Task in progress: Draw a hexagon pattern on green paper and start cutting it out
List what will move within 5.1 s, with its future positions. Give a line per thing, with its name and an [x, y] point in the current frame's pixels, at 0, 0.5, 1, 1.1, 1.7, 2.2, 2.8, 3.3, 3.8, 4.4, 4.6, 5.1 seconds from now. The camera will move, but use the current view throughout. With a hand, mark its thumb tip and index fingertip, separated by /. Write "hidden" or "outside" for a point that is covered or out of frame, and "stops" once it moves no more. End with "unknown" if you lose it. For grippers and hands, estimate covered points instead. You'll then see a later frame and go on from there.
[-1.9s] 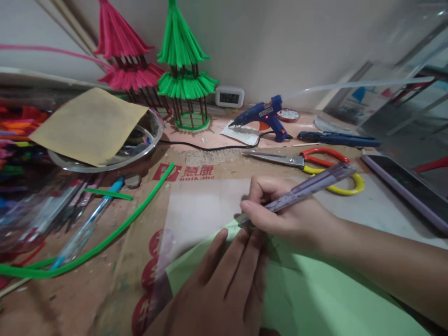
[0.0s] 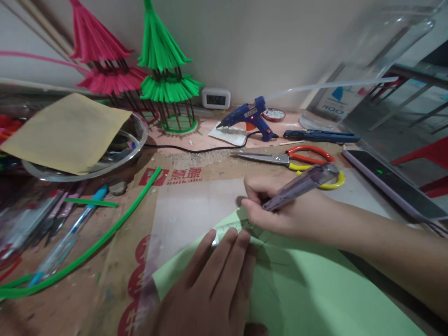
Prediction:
purple pen: [290, 193] [286, 164] [275, 164] [275, 164] [260, 200] [254, 203] [273, 208] [287, 212] [302, 219] [302, 252] [302, 246] [305, 247]
light green paper sheet: [287, 291] [287, 291] [287, 291] [287, 291] [287, 291] [287, 291] [299, 314] [261, 307] [270, 294] stops
clear plastic triangle ruler: [237, 235] [245, 249] [255, 243] [254, 244] [242, 295] [236, 293] [233, 282] [242, 268] [262, 259] [253, 252] [252, 248] [254, 246]
left hand: [248, 307]/[259, 254] [267, 323]/[266, 290] [252, 295]/[253, 253] [248, 290]/[252, 252] outside/[241, 295] [222, 318]/[221, 277] [220, 313]/[222, 273] [234, 293]/[230, 263] [247, 300]/[255, 279] [274, 332]/[273, 267] [270, 330]/[276, 268] [273, 328]/[269, 270]
right hand: [245, 204]/[269, 211] [242, 169]/[256, 182] [240, 163]/[248, 182] [240, 162]/[246, 181] [249, 206]/[242, 186] [243, 208]/[236, 189] unknown

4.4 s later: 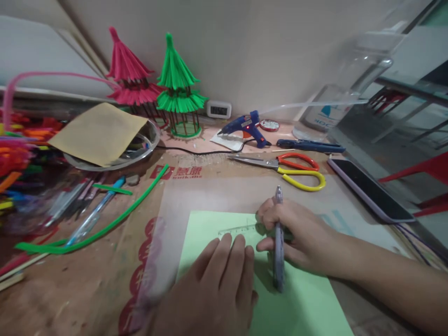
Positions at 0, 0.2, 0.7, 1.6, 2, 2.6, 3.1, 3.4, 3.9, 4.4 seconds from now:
purple pen: [279, 238] [279, 233] [282, 234] [282, 230] [281, 230] [280, 230] [280, 230] [281, 230] [280, 229] [298, 204]
left hand: [249, 295]/[255, 250] [247, 295]/[257, 250] [248, 291]/[252, 252] [251, 284]/[251, 250] [254, 284]/[252, 250] [252, 279]/[251, 247] [252, 284]/[252, 251] [251, 286]/[250, 251] [250, 280]/[250, 248] [247, 278]/[248, 246]
right hand: [258, 244]/[269, 234] [259, 235]/[268, 227] [261, 233]/[271, 230] [261, 228]/[268, 222] [261, 228]/[268, 224] [260, 229]/[267, 223] [259, 228]/[267, 222] [260, 229]/[268, 223] [258, 227]/[265, 222] [239, 202]/[233, 214]

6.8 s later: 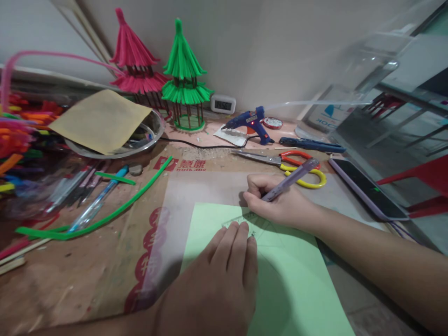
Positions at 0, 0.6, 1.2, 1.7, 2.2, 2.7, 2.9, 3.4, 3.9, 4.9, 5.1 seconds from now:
purple pen: [282, 187] [273, 172] [282, 212] [265, 215] [268, 220] [271, 220] [276, 221] [296, 246] [300, 182] [304, 180] [315, 184]
light green paper sheet: [254, 279] [254, 279] [254, 279] [242, 285] [243, 285] [197, 269] [183, 262] [191, 258] stops
clear plastic triangle ruler: [242, 225] [256, 250] [246, 252] [246, 252] [246, 252] [246, 252] [246, 252] [244, 240] [247, 241] [245, 224] [239, 219]
left hand: [250, 269]/[253, 241] [259, 294]/[261, 290] [196, 230]/[193, 204] [210, 234]/[207, 206] [219, 230]/[216, 201] [228, 197]/[230, 174] [233, 189]/[237, 167] [228, 272]/[234, 273] [241, 249]/[243, 228] [229, 255]/[247, 230] [230, 249]/[246, 222]
right hand: [246, 199]/[264, 203] [241, 179]/[259, 182] [266, 209]/[268, 200] [251, 209]/[249, 196] [255, 206]/[259, 203] [258, 203]/[262, 199] [272, 215]/[271, 211] [281, 232]/[289, 230] [272, 163]/[261, 177] [266, 165]/[250, 181] [270, 167]/[254, 181]

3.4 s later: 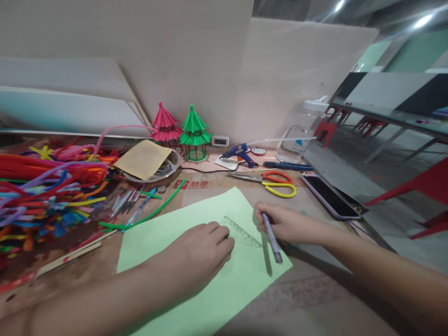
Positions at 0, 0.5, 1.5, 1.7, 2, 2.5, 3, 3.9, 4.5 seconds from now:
purple pen: [270, 235] [268, 191] [270, 189] [275, 191] [275, 191] [278, 195] [279, 195] [273, 195] [274, 195]
clear plastic triangle ruler: [237, 235] [239, 237] [238, 226] [233, 221] stops
left hand: [224, 254]/[229, 256] [233, 240]/[235, 226] [225, 244]/[239, 229] [225, 238]/[237, 222] [224, 247]/[239, 229] [227, 237]/[239, 225] stops
right hand: [261, 227]/[264, 224] [248, 180]/[246, 190] [246, 181]/[239, 193] [249, 183]/[241, 193] [249, 183]/[241, 194] [250, 187]/[241, 195] stops

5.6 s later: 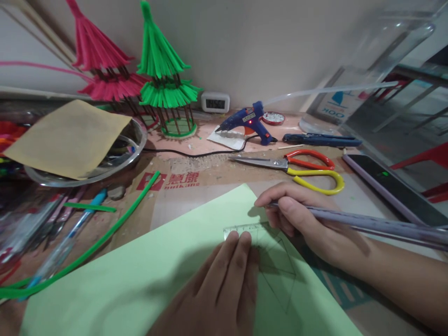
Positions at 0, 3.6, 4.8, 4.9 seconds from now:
purple pen: [357, 220] outside [315, 166] [290, 189]
clear plastic triangle ruler: [244, 237] [248, 228] [250, 234] [248, 236]
left hand: [241, 294]/[254, 256] [212, 268]/[259, 253] [243, 289]/[253, 251] [245, 289]/[253, 251]
right hand: [274, 199]/[257, 208] [425, 178]/[364, 219] [252, 161]/[239, 188] [231, 181]/[231, 197]

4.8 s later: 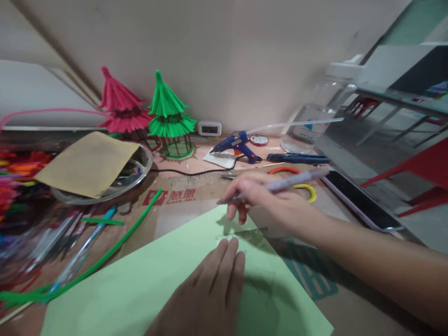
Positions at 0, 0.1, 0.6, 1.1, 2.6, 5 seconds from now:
purple pen: [274, 186] [262, 202] [265, 199] [271, 207] [264, 202] [294, 215]
clear plastic triangle ruler: [239, 242] [237, 243] [233, 244] [233, 244] [233, 244] [246, 321]
right hand: [232, 183]/[226, 203] [219, 197]/[221, 210] [228, 191]/[224, 206] [219, 220]/[232, 223] [238, 222]/[250, 223] [249, 232]/[264, 237]

